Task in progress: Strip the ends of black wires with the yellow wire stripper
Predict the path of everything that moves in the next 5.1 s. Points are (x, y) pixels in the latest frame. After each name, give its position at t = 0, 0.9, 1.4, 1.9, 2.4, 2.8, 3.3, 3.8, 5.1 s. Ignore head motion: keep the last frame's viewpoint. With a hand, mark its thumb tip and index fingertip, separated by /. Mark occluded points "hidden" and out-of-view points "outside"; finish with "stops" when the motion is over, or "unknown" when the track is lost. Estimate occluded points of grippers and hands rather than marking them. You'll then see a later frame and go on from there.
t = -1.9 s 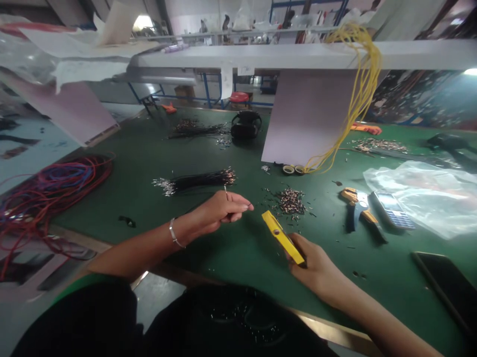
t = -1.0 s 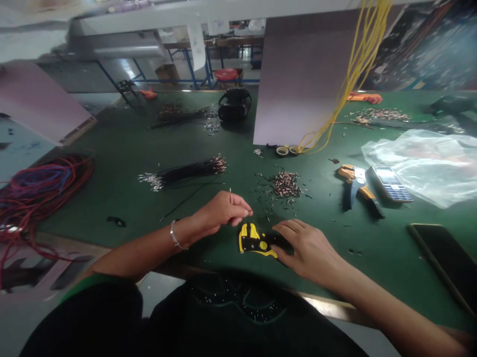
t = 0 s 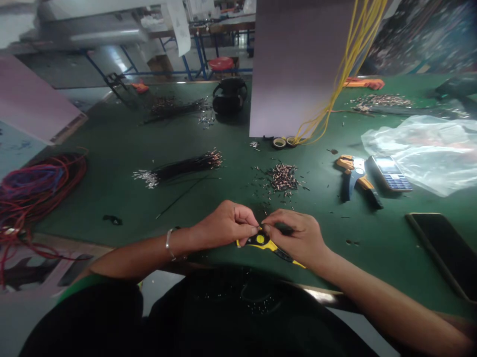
thin black wire: (260, 226) (258, 223) (257, 226) (247, 221) (249, 221) (255, 227) (257, 229) (257, 228) (243, 222)
left hand: (258, 231)/(257, 237) (252, 226)/(256, 229) (251, 227)/(254, 232) (243, 222)/(246, 229) (241, 222)/(242, 234) (245, 226)/(238, 241) (248, 231)/(245, 244) (248, 230)/(246, 243) (240, 223)/(241, 231)
right hand: (267, 227)/(263, 231) (266, 223)/(266, 222) (265, 227)/(264, 226) (268, 218)/(267, 217) (258, 227)/(257, 225) (260, 230)/(260, 231) (267, 229)/(266, 234) (267, 227)/(267, 234) (262, 225)/(261, 224)

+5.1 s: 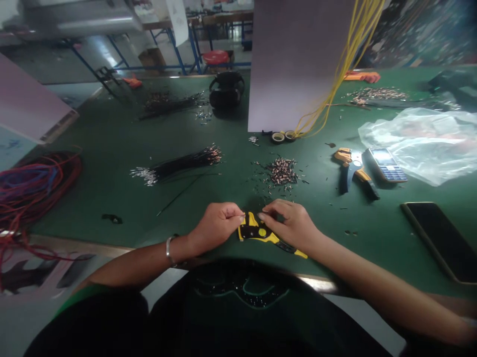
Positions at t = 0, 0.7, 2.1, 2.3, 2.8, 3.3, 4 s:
yellow and black wire stripper: (268, 235) (277, 216) (277, 197) (278, 199) (278, 203) (277, 207) (279, 200)
thin black wire: (245, 215) (233, 205) (244, 191) (242, 190) (241, 194) (243, 196) (247, 204)
left hand: (242, 217)/(244, 224) (231, 207)/(232, 211) (243, 190)/(240, 193) (240, 191)/(240, 193) (239, 193)/(240, 196) (239, 196)/(242, 196) (246, 203)/(247, 205)
right hand: (264, 218)/(263, 217) (281, 223)/(276, 214) (287, 224)/(268, 206) (287, 225)/(269, 208) (283, 228)/(269, 211) (282, 232)/(268, 219) (281, 229)/(266, 209)

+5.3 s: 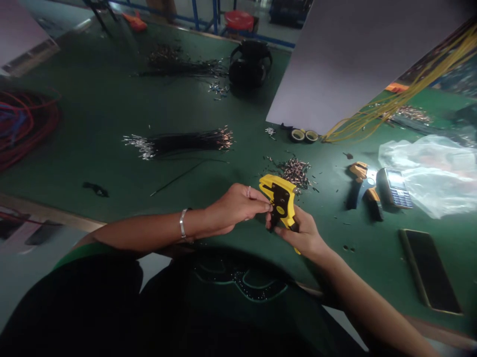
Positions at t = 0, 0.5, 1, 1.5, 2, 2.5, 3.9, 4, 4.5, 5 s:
yellow and black wire stripper: (282, 207) (276, 206) (271, 218) (272, 219) (279, 210) (281, 208) (281, 208) (282, 210) (272, 213) (269, 215)
thin black wire: (270, 206) (265, 207) (266, 208) (268, 209) (269, 210) (266, 209) stops
left hand: (273, 207)/(272, 214) (268, 210)/(270, 211) (274, 220)/(266, 223) (275, 223)/(269, 222) (273, 213)/(274, 217) (269, 211)/(267, 216) (265, 210)/(263, 215) (265, 211)/(264, 215) (269, 215)/(272, 217) (268, 222)/(265, 219)
right hand: (273, 227)/(272, 218) (270, 224)/(270, 215) (277, 229)/(276, 209) (277, 231)/(275, 212) (270, 226)/(271, 223) (271, 226)/(271, 223) (268, 226)/(270, 220) (270, 226)/(272, 220) stops

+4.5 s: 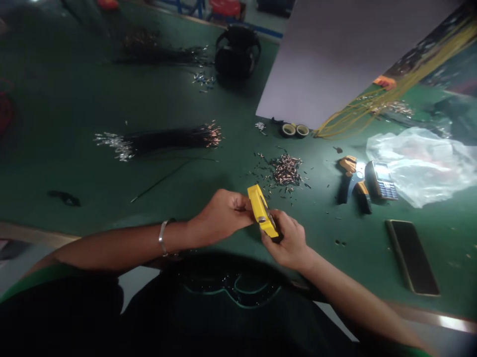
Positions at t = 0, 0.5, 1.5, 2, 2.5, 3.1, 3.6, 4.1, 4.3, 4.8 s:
yellow and black wire stripper: (264, 215) (261, 217) (272, 207) (271, 204) (266, 208) (259, 209) (273, 196) (281, 200) (284, 197) (286, 197)
thin black wire: (252, 212) (255, 210) (260, 207) (258, 206) (255, 210) (249, 214) (237, 212) (252, 195) (256, 190) (260, 185)
left hand: (262, 219)/(265, 221) (261, 226)/(257, 223) (260, 210)/(263, 216) (257, 210)/(262, 215) (256, 213)/(263, 218) (248, 214)/(251, 221) (233, 210)/(235, 216) (249, 191)/(251, 197) (253, 187)/(254, 193) (254, 186)/(259, 188)
right hand: (266, 230)/(263, 219) (266, 232)/(263, 219) (261, 225)/(265, 220) (261, 224)/(264, 220) (260, 227)/(262, 221) (259, 230)/(257, 221) (266, 217)/(267, 206) (278, 229)/(270, 206) (280, 225)/(272, 203) (281, 222)/(271, 199)

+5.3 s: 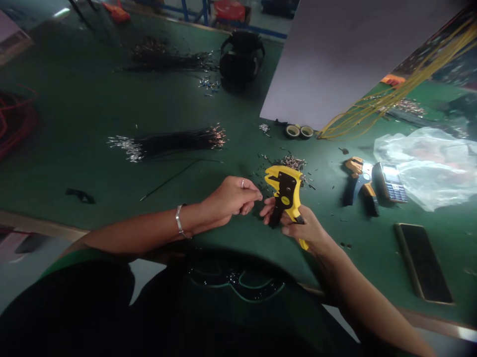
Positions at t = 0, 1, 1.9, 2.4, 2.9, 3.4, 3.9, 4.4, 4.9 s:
yellow and black wire stripper: (286, 199) (271, 211) (270, 216) (270, 216) (269, 213) (283, 199) (294, 199) (292, 206) (292, 208)
thin black wire: (262, 197) (261, 205) hidden hidden hidden (268, 203) (256, 184) stops
left hand: (262, 196)/(258, 200) (268, 211)/(272, 213) (270, 217)/(270, 222) (270, 218)/(272, 218) (265, 216)/(264, 216) (264, 205)/(266, 204) (252, 185)/(254, 186) stops
right hand: (280, 231)/(269, 204) (275, 232)/(271, 209) (276, 232)/(274, 214) (275, 229)/(274, 221) (275, 228)/(274, 223) (281, 218)/(279, 216) (284, 219)/(280, 210) (289, 231)/(280, 220) (287, 231)/(279, 220)

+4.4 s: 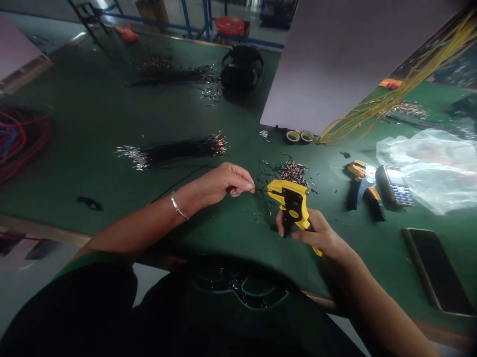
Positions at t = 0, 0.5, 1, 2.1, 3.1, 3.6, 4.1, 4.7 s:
yellow and black wire stripper: (294, 211) (294, 213) (293, 213) (283, 209) (283, 203) (295, 198) (292, 198) (289, 204)
thin black wire: (256, 189) (257, 190) (260, 191) (255, 184) (254, 183) (251, 177) (257, 181) (258, 181)
left hand: (252, 189)/(253, 189) (252, 190)/(255, 189) (257, 191)/(258, 191) (252, 185)/(253, 184) (251, 185)/(250, 184) (251, 178)/(248, 179) (255, 183)/(254, 189) (256, 183)/(255, 185)
right hand: (291, 236)/(282, 225) (290, 236)/(281, 226) (290, 237)/(280, 226) (277, 233)/(276, 226) (279, 228)/(278, 218) (289, 224)/(284, 210) (285, 225)/(279, 206) (286, 234)/(276, 216)

